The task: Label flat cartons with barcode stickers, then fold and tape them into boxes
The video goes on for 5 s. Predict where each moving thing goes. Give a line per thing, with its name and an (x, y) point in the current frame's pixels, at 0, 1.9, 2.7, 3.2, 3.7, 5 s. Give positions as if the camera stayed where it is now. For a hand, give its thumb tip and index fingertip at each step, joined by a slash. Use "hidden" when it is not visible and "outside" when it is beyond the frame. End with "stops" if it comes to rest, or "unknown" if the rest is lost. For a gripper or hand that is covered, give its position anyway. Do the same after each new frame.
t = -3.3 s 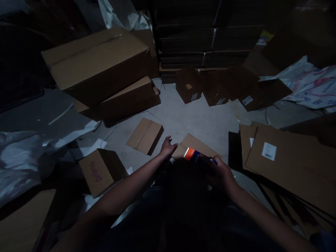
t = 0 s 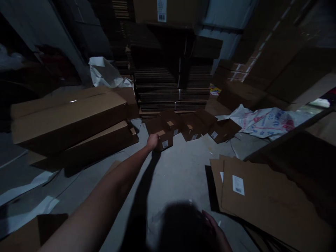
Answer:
small labeled cardboard box: (160, 134) hidden (177, 124) stops
small labeled cardboard box: (172, 123) (189, 122) (193, 123) stops
brown carton with barcode sticker: (265, 197) (265, 197) (258, 187) (179, 197) (175, 194) (172, 188)
right hand: (204, 224)/(201, 214) (191, 127)/(189, 123) (265, 208)/(250, 193) (181, 204)/(182, 190) (183, 175)/(181, 173) (182, 202)/(186, 201)

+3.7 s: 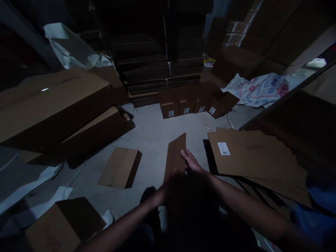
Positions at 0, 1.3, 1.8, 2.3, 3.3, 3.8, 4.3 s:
orange and blue tape dispenser: hidden hidden (239, 208) (236, 208) (176, 174) (169, 173) (167, 173)
brown carton with barcode sticker: (176, 168) (172, 163) (171, 168) (172, 169) (166, 167) (166, 167) hidden
left hand: (184, 196)/(179, 169) (173, 155)/(173, 144) (165, 181)/(175, 163) (171, 181)/(173, 162) (165, 167)/(167, 172) (147, 161)/(143, 167) unknown
right hand: (181, 151)/(179, 149) (183, 173)/(187, 171) (245, 204)/(247, 196) (243, 212)/(242, 207) (188, 182)/(182, 168) (186, 182)/(174, 168) (184, 180)/(173, 166)

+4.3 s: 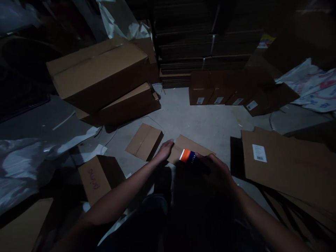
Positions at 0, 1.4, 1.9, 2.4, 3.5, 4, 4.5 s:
orange and blue tape dispenser: (192, 159) (251, 200) (250, 212) (274, 223) hidden hidden hidden
brown carton with barcode sticker: hidden (190, 155) (189, 156) (190, 158) (181, 88) stops
brown carton with barcode sticker: (289, 165) (289, 165) (289, 165) (289, 165) (259, 153) (213, 154) (198, 151)
right hand: (205, 170)/(196, 154) (262, 212)/(251, 195) (258, 216)/(253, 213) unknown

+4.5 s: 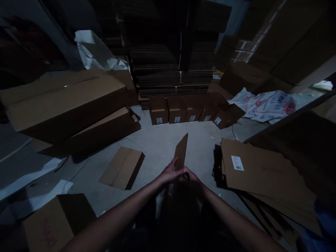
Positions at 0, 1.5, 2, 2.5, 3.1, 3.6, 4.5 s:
orange and blue tape dispenser: hidden hidden hidden (239, 221) (196, 179) (193, 183) (180, 177)
brown carton with barcode sticker: (178, 168) (179, 175) (177, 175) (182, 174) (180, 171) stops
left hand: (189, 169)/(179, 156) (183, 168)/(183, 155) (171, 186)/(184, 173) (167, 184)/(187, 175) (178, 181)/(184, 171) (179, 173)/(181, 181) (164, 162)/(161, 164)

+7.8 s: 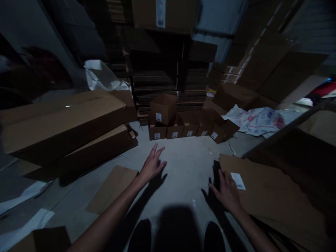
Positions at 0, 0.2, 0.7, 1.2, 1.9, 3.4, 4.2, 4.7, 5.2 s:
orange and blue tape dispenser: hidden outside hidden hidden hidden hidden (181, 195) (176, 194) (171, 194)
brown carton with barcode sticker: (268, 200) (260, 192) (221, 188) (186, 196) (179, 190) (175, 190) stops
left hand: (163, 160)/(163, 148) (166, 182)/(168, 171) (184, 180)/(182, 171) (189, 209)/(184, 186) (156, 176)/(158, 158) (150, 202)/(173, 187) (169, 183)/(172, 186) (157, 175)/(154, 177) (157, 178)/(154, 178)
right hand: (209, 184)/(216, 171) (224, 197)/(229, 184) (210, 227)/(201, 218) (203, 184)/(204, 174) (201, 184)/(196, 176) unknown

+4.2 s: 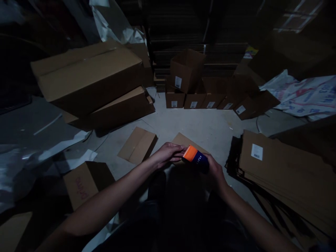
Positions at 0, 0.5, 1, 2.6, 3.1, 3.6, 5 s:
orange and blue tape dispenser: (196, 158) (191, 157) (186, 156) (227, 181) (256, 221) hidden hidden
brown carton with barcode sticker: (189, 149) (189, 149) (188, 152) (188, 152) (191, 153) (224, 98) (248, 70)
brown carton with barcode sticker: (286, 167) (286, 167) (286, 167) (286, 167) (286, 167) (286, 167) (196, 159)
left hand: (185, 146)/(187, 150) (173, 138)/(170, 140) (173, 141)/(169, 141) (207, 174)/(210, 164) (182, 145)/(175, 133) (201, 106)/(194, 82) (200, 173)/(202, 155)
right hand: (200, 169)/(200, 156) (204, 172)/(195, 154) (196, 166)/(189, 149) (234, 186)/(223, 177) unknown

